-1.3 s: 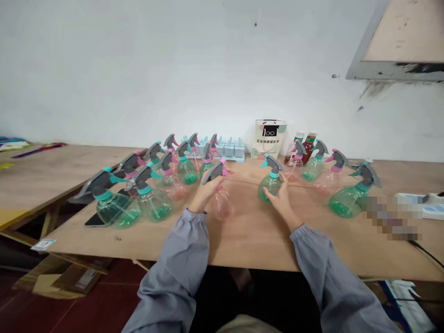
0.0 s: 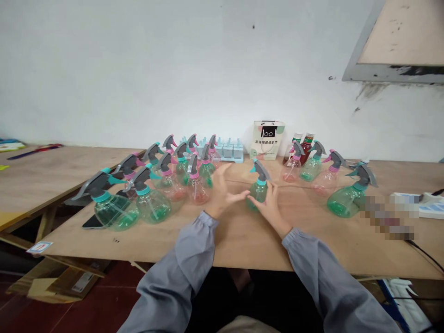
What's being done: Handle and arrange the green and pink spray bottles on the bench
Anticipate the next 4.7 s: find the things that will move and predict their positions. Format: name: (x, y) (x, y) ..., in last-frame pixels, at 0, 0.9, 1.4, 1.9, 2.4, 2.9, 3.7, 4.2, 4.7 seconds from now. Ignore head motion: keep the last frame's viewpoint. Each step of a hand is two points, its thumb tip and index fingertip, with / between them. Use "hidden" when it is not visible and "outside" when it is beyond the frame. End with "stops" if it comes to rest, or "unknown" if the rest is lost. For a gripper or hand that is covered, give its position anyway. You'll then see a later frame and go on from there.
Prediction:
green spray bottle: (259, 188) (231, 201) (231, 206) (234, 208) (231, 203) (235, 209) (189, 209) (184, 206) (183, 205)
pink spray bottle: (292, 166) (283, 182) (278, 191) (271, 192) stops
left hand: (245, 191)/(225, 165) (233, 179)/(235, 175) (232, 184)/(236, 177) (232, 185)/(233, 183) (225, 183)/(226, 180) (232, 187)/(233, 183) (195, 187)/(193, 189) (189, 184)/(174, 175) (225, 195)/(212, 180)

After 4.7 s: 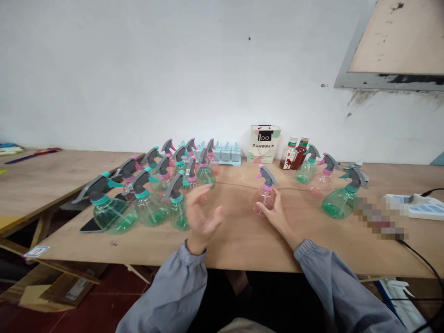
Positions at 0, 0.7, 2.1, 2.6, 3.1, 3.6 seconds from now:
pink spray bottle: (265, 195) (241, 204) (241, 213) (241, 209) (241, 208) (236, 202)
green spray bottle: (343, 198) (343, 198) (266, 187) stops
left hand: (222, 197)/(210, 183) (246, 179)/(243, 173) (235, 191)/(235, 189) (233, 190)/(232, 186) (236, 189)/(235, 186) (239, 185)/(239, 183)
right hand: (258, 202)/(270, 187) (306, 194)/(327, 187) (261, 192)/(272, 178) stops

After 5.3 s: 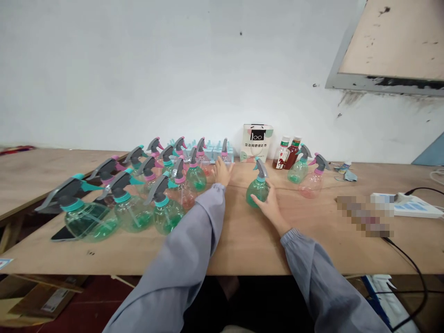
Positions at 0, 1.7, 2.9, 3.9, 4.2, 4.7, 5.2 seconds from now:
green spray bottle: (258, 188) hidden hidden (221, 201) (218, 182) (223, 173) (220, 171)
pink spray bottle: (313, 179) (261, 188) (262, 189) (262, 189) (261, 189) (261, 191) (250, 195)
right hand: (251, 194)/(264, 181) (253, 194)/(264, 182) (254, 195)/(265, 183) (254, 195)/(265, 183) (254, 195)/(265, 183) (254, 195)/(264, 183) (241, 209)/(248, 189)

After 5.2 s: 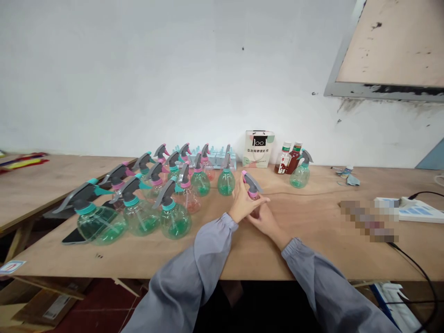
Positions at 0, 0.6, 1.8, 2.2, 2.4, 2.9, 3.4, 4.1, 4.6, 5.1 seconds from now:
pink spray bottle: (253, 199) (227, 207) (233, 219) (232, 219) (235, 219) (233, 220) (231, 216) (224, 199) (226, 198) (228, 198)
green spray bottle: (300, 172) (301, 172) (266, 200) (266, 199) (266, 199) (267, 199) (267, 200) (267, 200) (265, 199) (263, 205)
left hand: (268, 198)/(245, 172) (239, 193)/(240, 187) (234, 198)/(236, 193) (232, 196)/(235, 192) (232, 198)/(232, 194) (234, 199)/(234, 197) (231, 195)/(233, 195) (230, 188)/(228, 191) (234, 190)/(231, 190) (234, 191)/(231, 191)
right hand: (245, 213)/(251, 194) (298, 173)/(315, 171) (265, 208)/(271, 195) (265, 208)/(271, 195) (265, 207)/(271, 195) (265, 207)/(271, 195) (266, 208)/(271, 195) (265, 205)/(272, 189) (260, 185)/(257, 177) (271, 180)/(268, 178)

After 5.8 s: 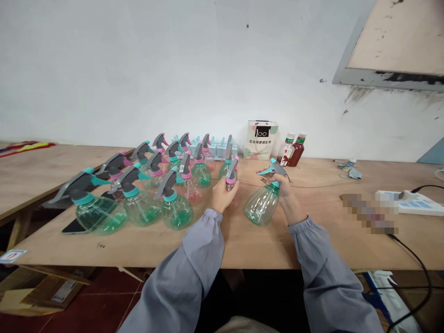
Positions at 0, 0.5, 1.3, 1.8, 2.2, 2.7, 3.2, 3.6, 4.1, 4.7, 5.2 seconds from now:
green spray bottle: (226, 166) (226, 166) (226, 166) (226, 166) (226, 166) (226, 166) (226, 166) (228, 169) (230, 178) stops
pink spray bottle: (230, 190) (231, 190) (230, 189) (230, 189) (230, 189) (236, 193) (253, 193) (264, 197) (261, 206) stops
green spray bottle: (264, 201) (263, 199) (284, 193) (306, 190) (307, 179) (307, 168) stops
left hand: (236, 182)/(234, 182) (236, 183)/(234, 183) (236, 183)/(233, 183) (236, 183)/(233, 183) (236, 183)/(234, 183) (241, 187)/(239, 185) (256, 198)/(252, 185) (230, 173)/(222, 166) (236, 186)/(224, 171) (236, 190)/(224, 174) (236, 190)/(224, 174)
right hand: (269, 179)/(267, 173) (270, 177)/(269, 173) (286, 174)/(282, 167) (304, 177)/(309, 173) unknown

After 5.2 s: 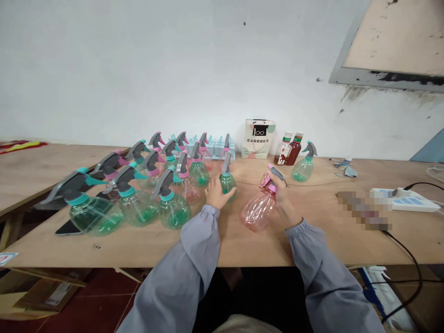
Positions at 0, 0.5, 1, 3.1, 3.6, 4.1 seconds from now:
green spray bottle: (228, 180) (227, 181) (228, 182) (228, 182) (245, 189) (267, 200)
pink spray bottle: (259, 205) (260, 206) (263, 201) hidden (315, 178) (315, 178)
left hand: (234, 189)/(222, 174) (234, 189)/(222, 174) (234, 189)/(222, 174) (235, 190)/(223, 174) (251, 199)/(239, 182) (235, 161)/(225, 154)

